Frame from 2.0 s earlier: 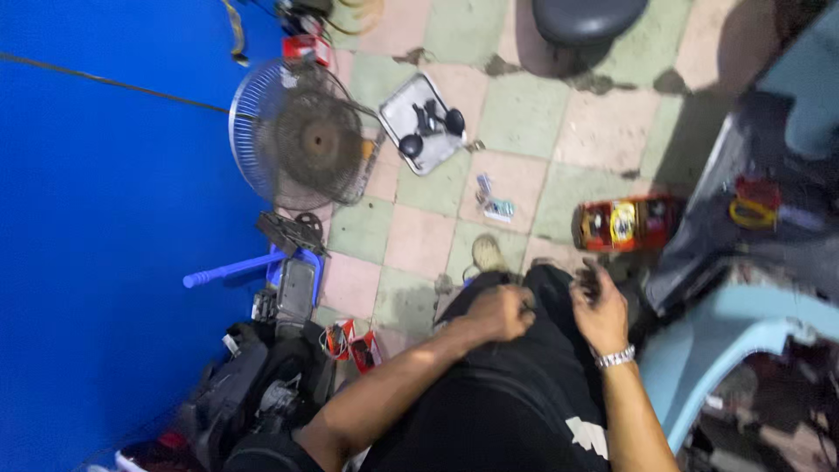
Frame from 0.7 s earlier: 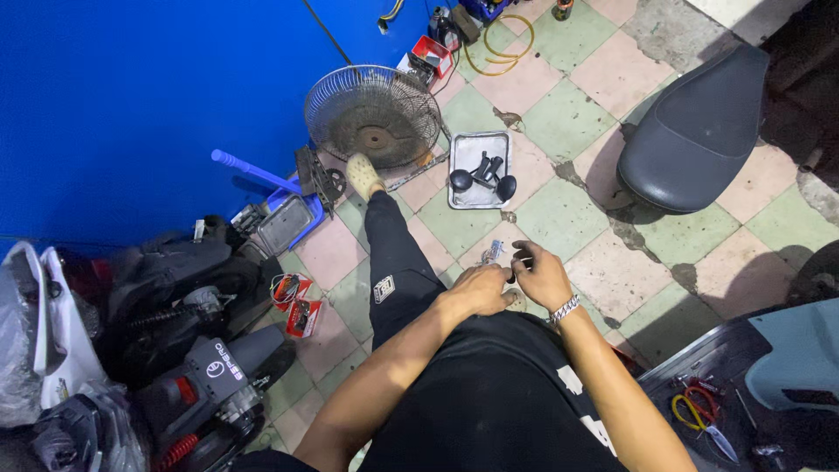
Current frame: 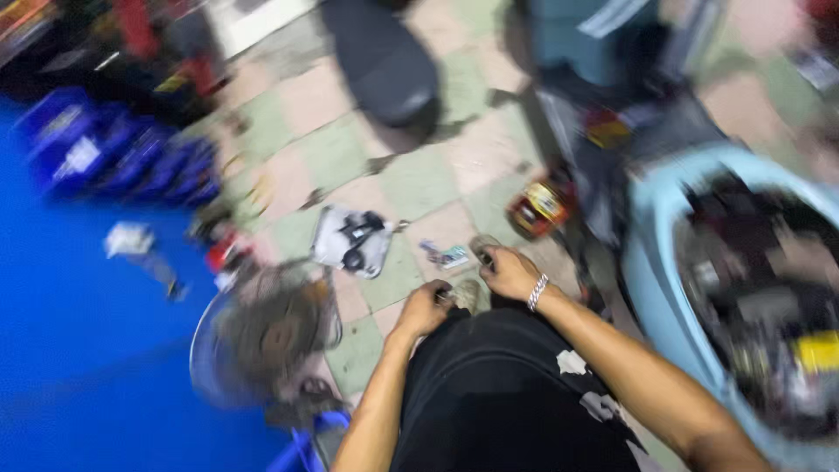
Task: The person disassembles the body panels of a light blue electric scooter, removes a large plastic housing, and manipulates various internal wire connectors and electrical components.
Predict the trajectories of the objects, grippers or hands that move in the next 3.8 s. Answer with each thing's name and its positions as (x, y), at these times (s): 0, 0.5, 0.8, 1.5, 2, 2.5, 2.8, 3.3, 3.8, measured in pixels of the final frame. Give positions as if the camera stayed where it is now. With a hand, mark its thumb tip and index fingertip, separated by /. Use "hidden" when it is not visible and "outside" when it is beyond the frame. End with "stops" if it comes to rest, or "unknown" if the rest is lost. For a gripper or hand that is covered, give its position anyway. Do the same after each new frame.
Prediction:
light blue scooter rear body housing: (754, 308) (754, 308) (746, 313) (762, 295) (708, 287) (669, 276) (667, 271) (673, 276) (673, 282)
left hand: (454, 302)/(447, 289) (540, 348)/(540, 333) (677, 371)/(689, 353) outside outside outside/(830, 429) outside outside outside
right hand: (482, 270)/(481, 252) (609, 379)/(617, 366) (745, 439)/(768, 463) outside outside/(824, 465) outside outside (802, 470)/(789, 462) (803, 468)/(787, 466)

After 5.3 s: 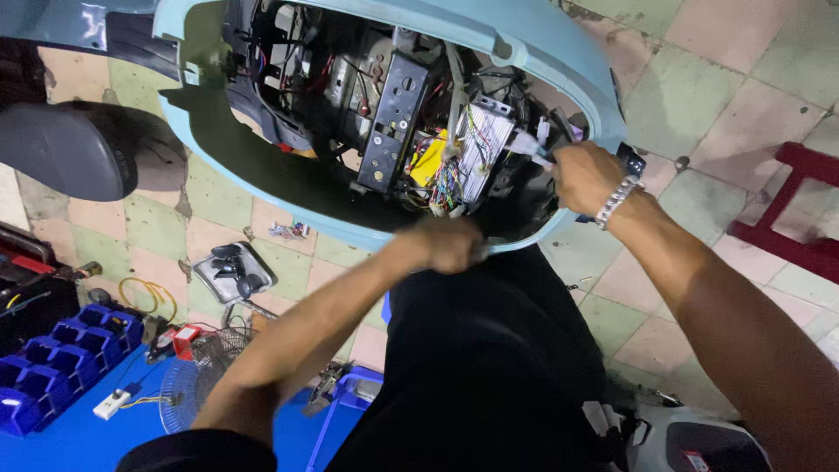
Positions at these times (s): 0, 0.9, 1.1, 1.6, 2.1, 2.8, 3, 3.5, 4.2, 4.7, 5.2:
light blue scooter rear body housing: (387, 111) (396, 103) (401, 95) (415, 111) (419, 107) (425, 102) stops
tail light wire bundle with white connectors: (532, 146) (574, 133) (569, 139) (581, 143) (597, 143) (598, 139) (600, 141) (595, 142) (583, 144) (579, 145) (569, 150)
main wiring harness with white connectors: hidden (507, 71) (507, 71) (506, 83) (515, 120) (553, 141) (537, 100) (582, 96) (571, 109) (537, 108) (538, 107)
left hand: (483, 247)/(476, 244) (511, 233)/(502, 230) (527, 134)/(515, 130) (524, 92)/(531, 70) (515, 145)/(524, 114) (521, 165)/(521, 144) (546, 154)/(536, 108) (583, 141)/(575, 130) (575, 149)/(568, 134) (549, 130)/(543, 113) (542, 133)/(544, 126)
right hand: (555, 173)/(563, 173) (590, 156)/(606, 159) (582, 163)/(601, 171) (571, 162)/(569, 178) (583, 161)/(567, 165) (595, 153)/(576, 148) (604, 158)/(574, 152) (593, 156)/(567, 163) (581, 155)/(561, 162) (583, 158)/(573, 160) (571, 161)/(567, 170)

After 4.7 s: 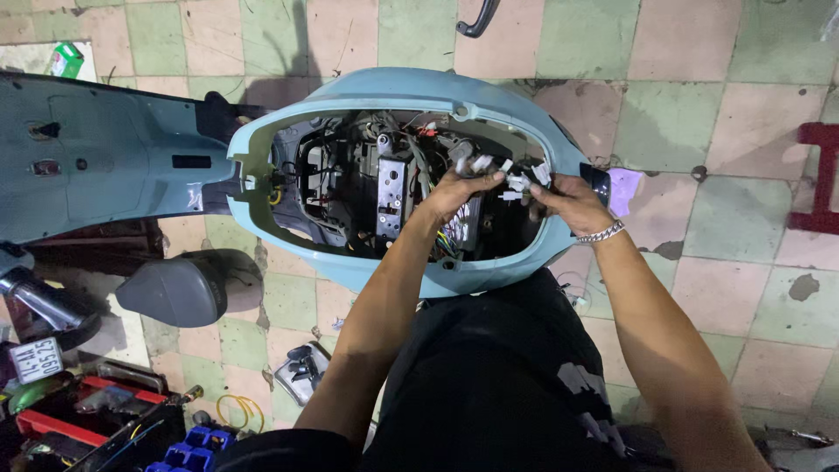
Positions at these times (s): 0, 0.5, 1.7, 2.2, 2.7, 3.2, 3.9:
tail light wire bundle with white connectors: (527, 182) (522, 188) (523, 196) (516, 206) (512, 212) (512, 200) (513, 197)
main wiring harness with white connectors: (477, 165) (473, 164) (487, 170) (481, 180) (478, 183) (484, 175) (488, 174)
left hand: (497, 178)/(494, 168) (491, 181)/(494, 176) (501, 194)/(495, 188) (496, 205)/(489, 200) (494, 208)/(489, 200) (500, 203)/(492, 179) (505, 193)/(502, 181)
right hand: (533, 190)/(528, 194) (526, 195)/(528, 204) (522, 200)/(535, 214) (517, 210)/(528, 211) (516, 217)/(523, 214) (513, 205)/(522, 203) (522, 189)/(521, 194)

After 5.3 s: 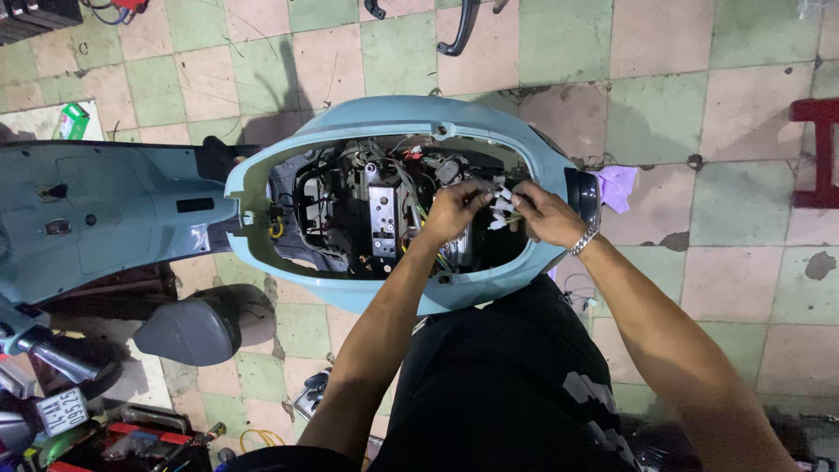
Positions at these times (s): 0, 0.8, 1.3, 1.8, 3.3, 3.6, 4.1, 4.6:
left hand: (489, 198)/(489, 187) (489, 206)/(491, 197) (486, 204)/(488, 198) (493, 221)/(482, 202) (481, 186)/(485, 174) (485, 191)/(487, 178) (490, 197)/(491, 187) (492, 201)/(496, 188)

